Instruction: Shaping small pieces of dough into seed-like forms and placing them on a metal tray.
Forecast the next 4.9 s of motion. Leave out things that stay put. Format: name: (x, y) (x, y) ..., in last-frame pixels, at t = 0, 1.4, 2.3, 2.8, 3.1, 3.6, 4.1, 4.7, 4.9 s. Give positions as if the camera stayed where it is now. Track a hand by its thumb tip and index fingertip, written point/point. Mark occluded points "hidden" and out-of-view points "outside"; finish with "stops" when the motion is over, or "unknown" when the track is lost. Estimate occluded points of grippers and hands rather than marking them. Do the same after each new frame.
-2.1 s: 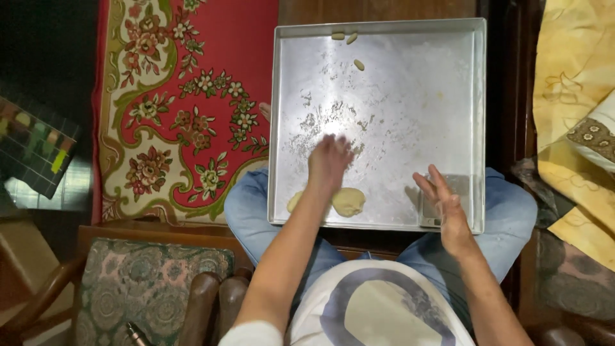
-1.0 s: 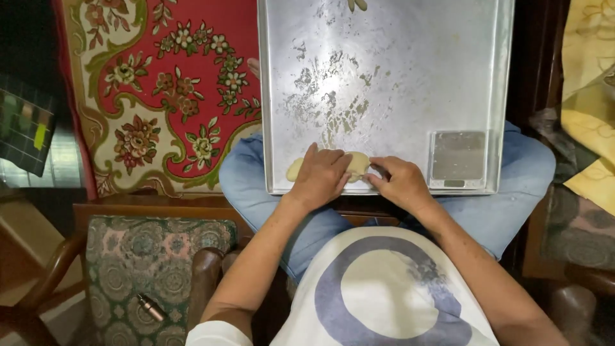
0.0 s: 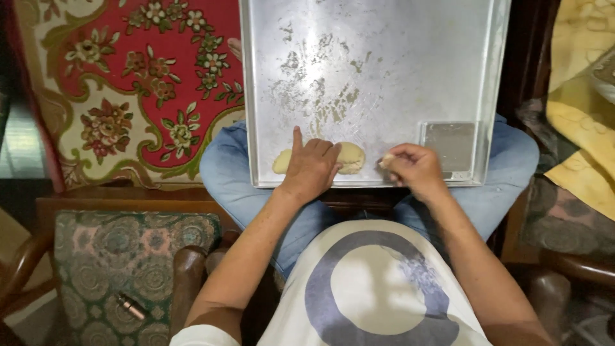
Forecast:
small pale dough piece: (387, 160) (435, 147) (435, 147) (435, 147) (435, 147) (435, 147) (439, 141) (361, 161) (358, 164)
left hand: (339, 166)/(338, 147) (335, 166)/(330, 152) (334, 166)/(331, 152) (330, 165)/(326, 156) (326, 160)/(321, 148) (327, 161)/(322, 147) (330, 158)/(326, 143) (359, 174)/(364, 158) (356, 168)/(357, 158)
right hand: (386, 163)/(387, 153) (358, 163)/(361, 161) (452, 152)/(452, 146) (593, 227)/(594, 248) unknown

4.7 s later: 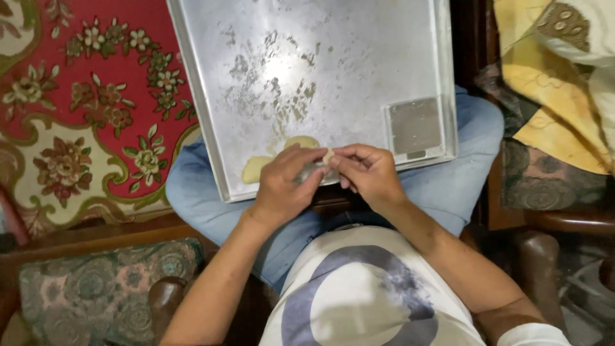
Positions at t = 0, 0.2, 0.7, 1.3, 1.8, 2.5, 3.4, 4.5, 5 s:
small pale dough piece: (329, 157) (325, 160) (341, 182) (334, 170) (338, 177) (334, 170) (336, 182) (333, 191) (340, 178)
left hand: (329, 170)/(329, 153) (322, 165)/(321, 154) (335, 181)/(341, 178) (334, 172)/(336, 160) (333, 179)/(336, 170) (331, 171)/(331, 169) (335, 181)/(344, 176) (336, 190)/(348, 181) (337, 175)/(337, 175)
right hand: (334, 163)/(332, 156) (334, 164)/(331, 156) (341, 184)/(338, 164) (334, 175)/(334, 170) (342, 177)/(341, 171) (334, 175)/(326, 156) (334, 186)/(324, 170) (336, 189)/(319, 177) (330, 186)/(334, 168)

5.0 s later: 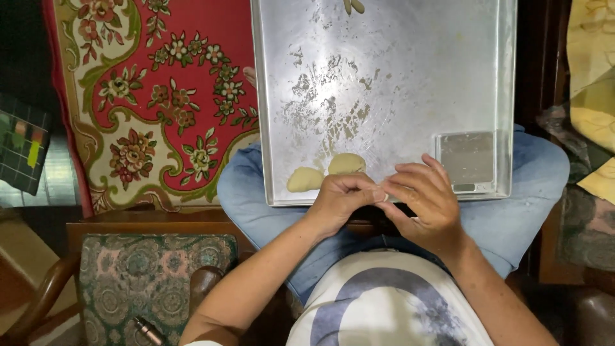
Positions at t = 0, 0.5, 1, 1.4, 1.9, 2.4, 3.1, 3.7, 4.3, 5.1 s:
small pale dough piece: (384, 196) (386, 209) (391, 209) (385, 203) (383, 195) (383, 191) (377, 182) (379, 185) (383, 197) (390, 213)
left hand: (381, 193)/(381, 193) (383, 207)/(397, 202) (384, 209)/(391, 208) (384, 206)/(387, 205) (384, 195)/(384, 199) (379, 191)/(381, 184) (372, 183)/(371, 176) (376, 190)/(377, 182) (392, 205)/(404, 201) (396, 216)/(401, 209)
right hand: (374, 202)/(381, 186) (377, 212)/(381, 202) (390, 214)/(386, 202) (387, 205)/(373, 181) (384, 199)/(386, 193) (385, 192)/(387, 189) (376, 188)/(384, 173) (378, 187)/(379, 183) (357, 170)/(347, 158) (360, 184)/(361, 177)

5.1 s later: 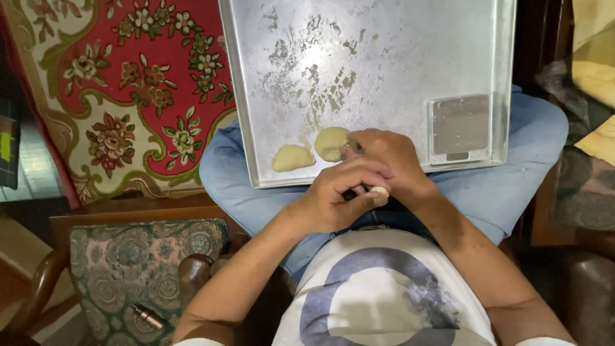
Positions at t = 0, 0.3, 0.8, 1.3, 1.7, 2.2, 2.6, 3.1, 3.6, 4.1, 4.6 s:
small pale dough piece: (380, 192) (379, 205) (374, 205) (352, 154) (361, 172) (365, 163) (367, 166) (360, 161) (365, 156) (363, 153) (366, 160)
left hand: (386, 195)/(392, 187) (383, 210)/(385, 201) (380, 207)/(383, 206) (354, 159)/(356, 156) (362, 176)/(362, 175) (359, 166)/(362, 154) (358, 166)/(364, 158) (357, 157)/(358, 148) (359, 160)/(360, 148) stops
right hand: (349, 161)/(349, 153) (347, 156)/(351, 141) (350, 155)/(353, 139) (362, 155)/(349, 146) (361, 182)/(356, 162) (368, 165)/(367, 157) (373, 161)/(372, 158) (362, 166)/(361, 151) (367, 158)/(371, 154) (369, 156)/(372, 151) (366, 166)/(370, 153)

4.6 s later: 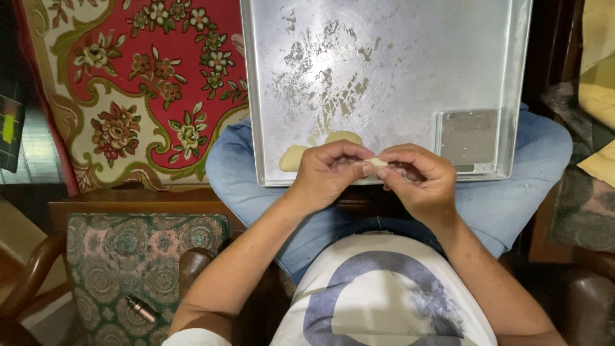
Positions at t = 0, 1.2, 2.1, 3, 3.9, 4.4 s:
left hand: (371, 166)/(370, 151) (365, 159)/(367, 147) (390, 196)/(397, 190) (386, 198)/(379, 199) (364, 159)/(367, 146) (365, 163)/(366, 150)
right hand: (376, 169)/(381, 156) (376, 163)/(375, 148) (372, 152)/(374, 152) (366, 158)/(370, 155) (369, 163)/(370, 149) (381, 163)/(384, 155)

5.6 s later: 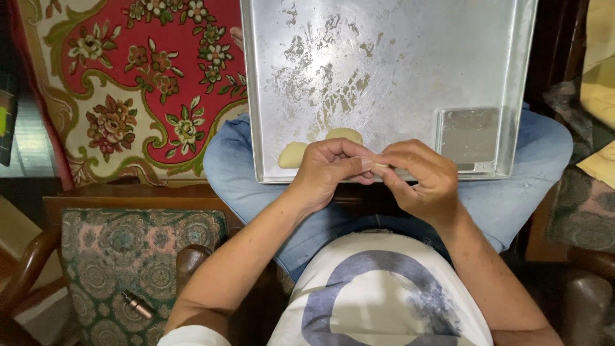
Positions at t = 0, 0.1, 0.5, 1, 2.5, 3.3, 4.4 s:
left hand: (370, 161)/(372, 154) (370, 161)/(371, 155) (373, 162)/(379, 152) (372, 172)/(379, 165) (372, 165)/(374, 163) (369, 157)/(374, 158) (377, 164)/(381, 152)

